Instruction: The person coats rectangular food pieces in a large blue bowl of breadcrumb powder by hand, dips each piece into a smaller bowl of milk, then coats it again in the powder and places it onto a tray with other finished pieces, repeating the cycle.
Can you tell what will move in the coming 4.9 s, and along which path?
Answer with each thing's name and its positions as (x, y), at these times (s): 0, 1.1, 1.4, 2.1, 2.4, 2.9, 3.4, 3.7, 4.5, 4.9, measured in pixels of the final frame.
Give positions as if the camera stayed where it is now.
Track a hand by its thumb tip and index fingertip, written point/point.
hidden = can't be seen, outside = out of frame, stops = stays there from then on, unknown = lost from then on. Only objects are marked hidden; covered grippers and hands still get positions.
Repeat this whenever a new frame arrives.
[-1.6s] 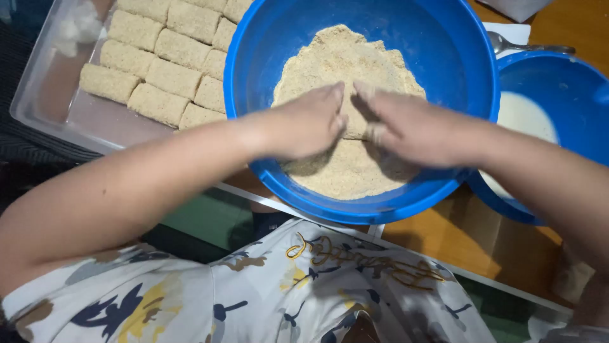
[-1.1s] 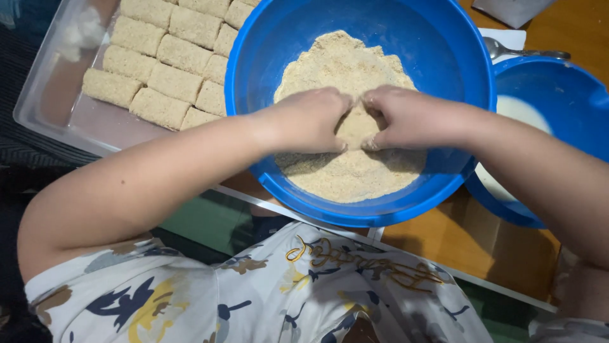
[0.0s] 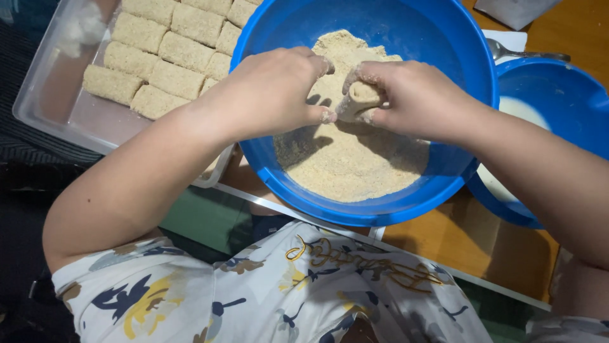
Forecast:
rectangular food roll: (358, 101) (348, 107) (340, 111) (345, 100) (345, 102) (347, 104) (355, 100) (361, 98) (365, 88) (362, 95)
left hand: (328, 121)/(322, 71) (331, 121)/(330, 87) (332, 120)/(332, 45) (338, 119)/(335, 65) (329, 103)/(332, 72) (318, 114)/(325, 67) (336, 111)/(342, 37) (342, 112)/(346, 38) (363, 129)/(363, 90) (364, 114)/(360, 110)
right hand: (369, 118)/(352, 88) (354, 133)/(345, 89) (342, 135)/(338, 105) (352, 113)/(339, 90) (361, 108)/(339, 85) (365, 114)/(345, 83) (370, 104)/(341, 74) (375, 104)/(352, 66) (374, 62)/(356, 60) (371, 70)/(356, 73)

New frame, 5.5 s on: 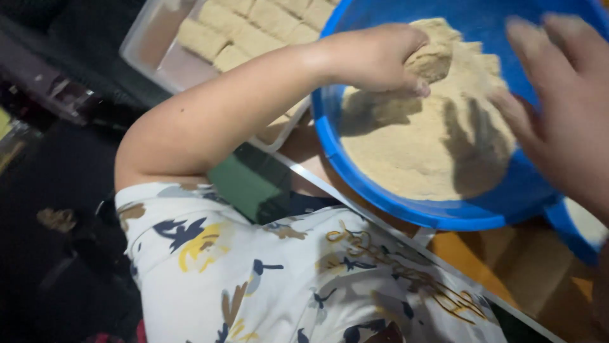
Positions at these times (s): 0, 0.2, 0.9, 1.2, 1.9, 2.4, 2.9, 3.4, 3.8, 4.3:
rectangular food roll: (428, 63) (421, 70) (417, 98) (426, 89) (446, 85) (473, 97) (477, 86) (488, 88) (485, 85) (472, 93)
left hand: (422, 93)/(416, 78) (403, 86)/(425, 56) (416, 125)/(434, 104) (424, 109)/(441, 95) (451, 88)/(453, 83) (476, 60)/(475, 82) (469, 88)/(489, 52) (477, 87)/(491, 62) (473, 83)/(491, 53) (449, 143)/(527, 27)
right hand: (500, 91)/(519, 29) (507, 106)/(517, 91) (488, 116)/(491, 87) (476, 120)/(486, 107) (448, 122)/(479, 80) (464, 124)/(478, 78) (514, 85)/(501, 70) (516, 93)/(495, 69) (513, 83)/(488, 65) (494, 87)/(477, 74)

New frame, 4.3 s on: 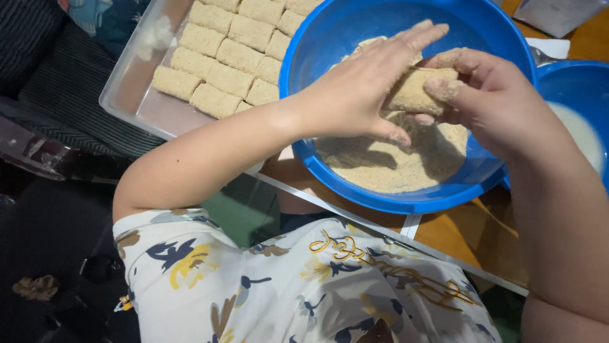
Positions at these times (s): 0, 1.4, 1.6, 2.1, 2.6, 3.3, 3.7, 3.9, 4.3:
rectangular food roll: (421, 91) (191, 120) (196, 130) (197, 142) stops
left hand: (407, 140)/(437, 28) (187, 140)/(185, 114) (190, 144)/(194, 121) (186, 144)/(198, 132) (181, 124)/(186, 117) (181, 136)/(172, 114) (192, 140)/(172, 112) (195, 136)/(176, 112) (176, 129)/(174, 123)
right hand: (437, 82)/(422, 72) (432, 140)/(434, 110) (428, 144)/(428, 118) (422, 144)/(421, 123) (425, 147)/(423, 124) (417, 154)/(418, 130) stops

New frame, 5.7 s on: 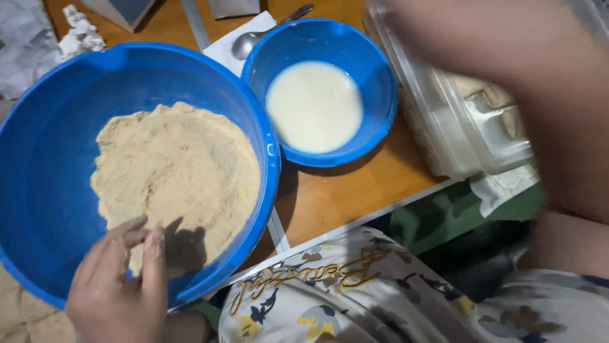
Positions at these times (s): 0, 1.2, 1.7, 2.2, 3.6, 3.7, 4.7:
rectangular food roll: hidden (497, 87) (513, 91) (495, 17) (334, 111) (333, 113) (340, 118)
left hand: (152, 232)/(146, 239) (184, 252)/(159, 229) (191, 250)/(167, 225) (187, 246)/(165, 225) (197, 261)/(170, 234) stops
right hand: (393, 25)/(396, 24) (505, 103)/(499, 71) (515, 109)/(515, 79) (482, 45)/(477, 9) (346, 115)/(333, 98) (348, 123)/(333, 103) (353, 130)/(332, 103)

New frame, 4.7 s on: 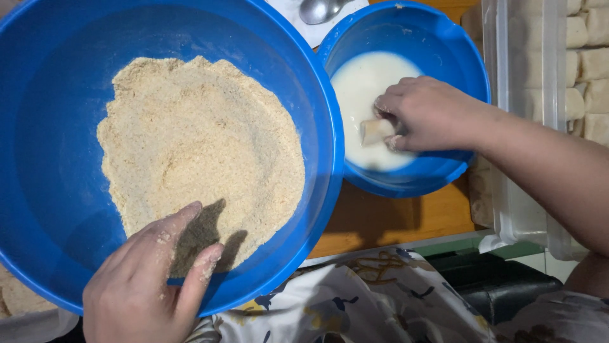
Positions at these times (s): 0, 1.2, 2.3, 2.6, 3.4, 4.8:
rectangular food roll: (383, 130) (376, 113) (381, 120) (380, 113) (380, 118) (475, 45)
left hand: (219, 248)/(194, 211) (219, 251)/(194, 212) (219, 251)/(193, 215) (219, 251)/(193, 214) (221, 247)/(195, 210) (243, 235)/(219, 199)
right hand: (393, 145)/(380, 111) (391, 122)/(383, 87) (395, 130)/(389, 107) (391, 128)/(384, 90) (393, 134)/(380, 103) (500, 62)/(494, 22)

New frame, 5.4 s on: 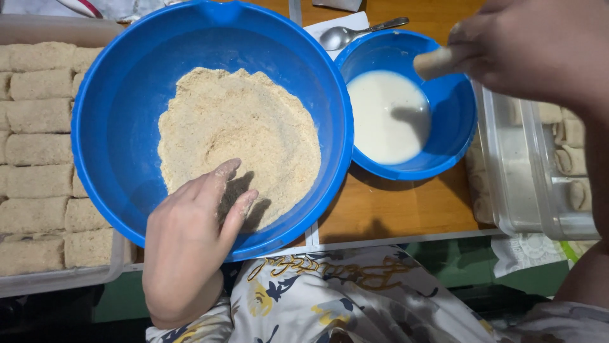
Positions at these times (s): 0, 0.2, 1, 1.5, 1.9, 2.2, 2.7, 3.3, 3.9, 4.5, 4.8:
rectangular food roll: (445, 61) (441, 58) (216, 150) (201, 149) (201, 149) (201, 149) (201, 149) hidden hidden hidden hidden
left hand: (251, 193)/(234, 164) (250, 193)/(233, 164) (153, 155)/(157, 139) (154, 81)/(159, 84) (164, 72)/(152, 88) (189, 66)/(190, 89) (179, 47)/(203, 69) (175, 72)/(170, 60) (171, 114)/(172, 109) (208, 211)/(172, 152) (186, 198)/(172, 178)
right hand: (469, 67)/(464, 39) (464, 68)/(460, 32) (226, 155)/(214, 147) (214, 93)/(224, 72) (205, 60)/(232, 77) (198, 62)/(206, 83) (184, 43)/(172, 67) (199, 80)/(174, 68) (229, 95)/(201, 87) (270, 174)/(256, 123) (274, 136)/(257, 115)

